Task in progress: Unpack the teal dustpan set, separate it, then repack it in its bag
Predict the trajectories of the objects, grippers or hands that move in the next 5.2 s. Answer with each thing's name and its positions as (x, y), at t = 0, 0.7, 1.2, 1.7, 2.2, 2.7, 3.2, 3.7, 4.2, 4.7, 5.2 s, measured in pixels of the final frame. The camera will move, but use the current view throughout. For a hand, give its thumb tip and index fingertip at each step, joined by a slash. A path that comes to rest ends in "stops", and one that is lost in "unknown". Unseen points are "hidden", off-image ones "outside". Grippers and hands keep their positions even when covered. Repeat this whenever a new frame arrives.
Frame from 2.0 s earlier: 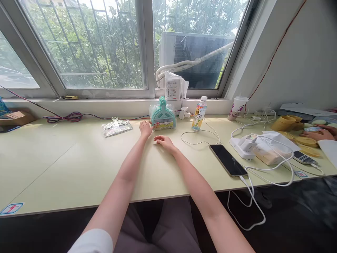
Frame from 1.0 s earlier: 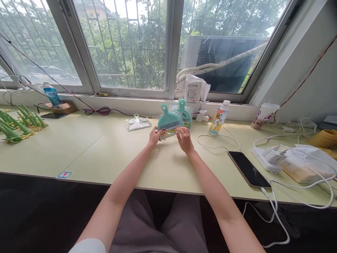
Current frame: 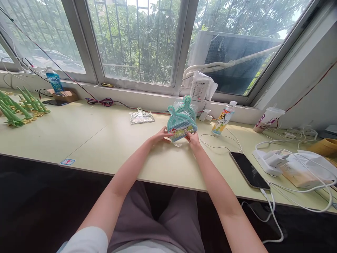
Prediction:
teal dustpan: (181, 126) (176, 132) (171, 136) (183, 127) (179, 127) (171, 129) (175, 138) (175, 133) (161, 130) (164, 136) (172, 141)
small teal hand brush: (180, 123) (173, 130) (169, 135) (181, 124) (177, 125) (170, 128) (175, 134) (179, 127) (184, 134) (192, 141) (187, 141)
colorful paper label card: (183, 132) (178, 134) (175, 138) (186, 131) (182, 130) (208, 132) (220, 143) stops
clear plastic bag: (180, 126) (170, 129) (161, 129) (130, 114) (128, 122) stops
left hand: (174, 135)/(171, 130) (156, 121)/(157, 127) (162, 124)/(161, 125) (128, 125)/(123, 121) (161, 120)/(162, 120) (163, 123)/(165, 125) (172, 127)/(174, 128) (176, 130)/(175, 123) (150, 122)/(151, 123) (154, 129)/(153, 129) (164, 133)/(163, 136)
right hand: (184, 130)/(189, 128) (181, 131)/(183, 129) (177, 134)/(178, 132) (188, 128)/(191, 128) (184, 128)/(187, 127) (214, 135)/(207, 131) (179, 129)/(180, 130) (176, 129)/(178, 127) (186, 126)/(187, 126) (190, 137)/(192, 137) (185, 134)/(186, 135)

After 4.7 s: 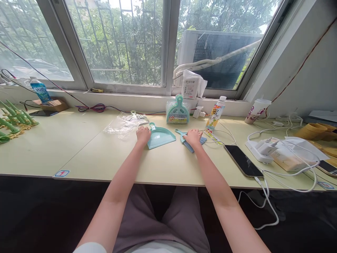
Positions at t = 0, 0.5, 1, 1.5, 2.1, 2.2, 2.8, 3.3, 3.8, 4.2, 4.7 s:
teal dustpan: (160, 137) (169, 141) (182, 146) (179, 145) (181, 145) (180, 145) (176, 137) (171, 131) (168, 129) stops
small teal hand brush: (188, 139) (183, 139) (181, 143) (178, 143) (180, 143) (180, 142) (176, 134) (171, 128) (167, 127) stops
colorful paper label card: (214, 138) (214, 138) (214, 138) (214, 138) (214, 138) (214, 138) (214, 138) (214, 138) (200, 132) (196, 131) (193, 132)
left hand: (150, 130)/(148, 131) (159, 134)/(159, 137) (168, 138)/(169, 133) (163, 137)/(167, 128) (164, 139)/(168, 139) (164, 138)/(167, 140) (172, 129)/(166, 119) (167, 127)/(166, 127) (163, 127)/(161, 127) stops
right hand: (185, 136)/(188, 135) (180, 133)/(182, 133) (176, 138)/(177, 137) (173, 138)/(175, 138) (174, 138)/(175, 138) (174, 139)/(175, 138) (177, 127)/(179, 126) (196, 129)/(199, 125) (199, 134)/(200, 134) (197, 134)/(196, 132) (192, 134)/(190, 134)

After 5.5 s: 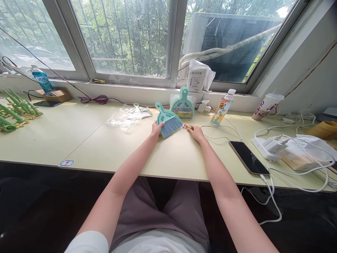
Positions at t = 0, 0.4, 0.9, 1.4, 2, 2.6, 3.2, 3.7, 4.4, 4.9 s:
teal dustpan: (169, 122) (171, 122) (170, 120) (168, 119) (171, 119) (176, 118) (175, 119) (172, 123) (169, 126) (170, 125)
small teal hand brush: (168, 121) (170, 121) (168, 118) (166, 117) (169, 117) (174, 116) (173, 117) (170, 121) (166, 125) (167, 123)
colorful paper label card: (190, 127) (187, 117) (174, 123) (173, 122) (176, 123) (180, 121) (179, 122) (176, 124) (173, 126) (174, 125)
clear plastic bag: (124, 117) (124, 117) (124, 117) (124, 117) (124, 117) (124, 117) (139, 118) (137, 122) (140, 122) (151, 116)
left hand: (165, 122)/(162, 120) (167, 121)/(165, 121) (167, 124)/(165, 121) (168, 124)/(165, 120) (171, 125)/(168, 119) (148, 120)/(149, 116) (144, 123)/(148, 123) (143, 128)/(143, 125) (144, 126)/(148, 120) (156, 123)/(161, 119)
right hand: (189, 128)/(188, 126) (189, 117)/(187, 113) (169, 127)/(167, 121) (177, 123)/(179, 120) (178, 124)/(178, 123) (181, 122)/(182, 121) (180, 123)/(181, 122) (178, 125)/(179, 124) (175, 127)/(175, 126) (175, 126)/(175, 125)

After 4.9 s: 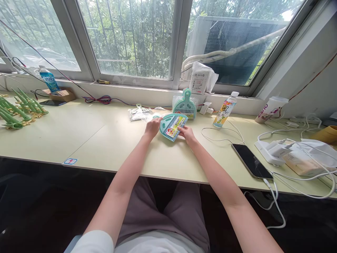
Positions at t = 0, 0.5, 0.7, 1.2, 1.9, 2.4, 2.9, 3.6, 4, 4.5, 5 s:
teal dustpan: (172, 126) (175, 120) (175, 121) (176, 119) (180, 118) (180, 118) (179, 118) (180, 117) (180, 117) (175, 118) (176, 117)
small teal hand brush: (170, 124) (173, 118) (173, 119) (175, 116) (178, 115) (179, 116) (177, 115) (178, 115) (178, 115) (173, 115) (174, 114)
colorful paper label card: (176, 126) (179, 122) (179, 122) (180, 122) (182, 123) (183, 124) (182, 122) (183, 123) (182, 122) (178, 122) (179, 122)
clear plastic bag: (154, 117) (164, 110) (167, 108) (172, 111) (177, 111) (178, 111) (176, 111) (178, 114) (179, 114) (176, 115) (176, 116)
left hand: (159, 124)/(164, 120) (155, 113)/(154, 113) (163, 116)/(162, 113) (171, 120)/(172, 118) (171, 121)/(170, 117) (173, 122)/(171, 118) (172, 119)/(169, 117) (178, 126)/(179, 123) (176, 123)/(178, 121) (164, 114)/(172, 114) (168, 117)/(174, 116)
right hand: (177, 127)/(177, 126) (180, 124)/(181, 123) (180, 123)/(180, 123) (182, 123)/(182, 123) (183, 124)/(184, 123) (182, 126)/(184, 125) (182, 124)/(184, 123) (183, 124)/(184, 122) (182, 123)/(184, 122) (177, 124)/(179, 123) (179, 123)/(180, 121)

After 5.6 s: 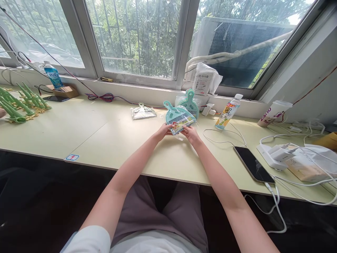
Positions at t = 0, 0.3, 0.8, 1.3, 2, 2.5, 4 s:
teal dustpan: (179, 118) (180, 118) (176, 118) (175, 117) (179, 123) (183, 120) (146, 111)
small teal hand brush: (177, 116) (178, 116) (174, 115) (174, 115) (178, 120) (183, 118) (145, 109)
colorful paper label card: (182, 124) (182, 124) (179, 123) (176, 124) (179, 129) (183, 126) (147, 116)
clear plastic bag: (179, 117) (180, 117) (176, 118) (175, 117) (179, 122) (183, 119) (145, 110)
left hand: (175, 127)/(177, 124) (176, 127)/(177, 124) (171, 125)/(173, 121) (169, 124)/(172, 123) (172, 129)/(176, 128) (178, 129)/(176, 123) (141, 117)/(137, 115)
right hand: (183, 126)/(183, 124) (183, 126)/(183, 124) (188, 123)/(186, 125) (190, 124)/(190, 120) (188, 126)/(191, 123) (191, 126)/(194, 125) (184, 125)/(181, 126)

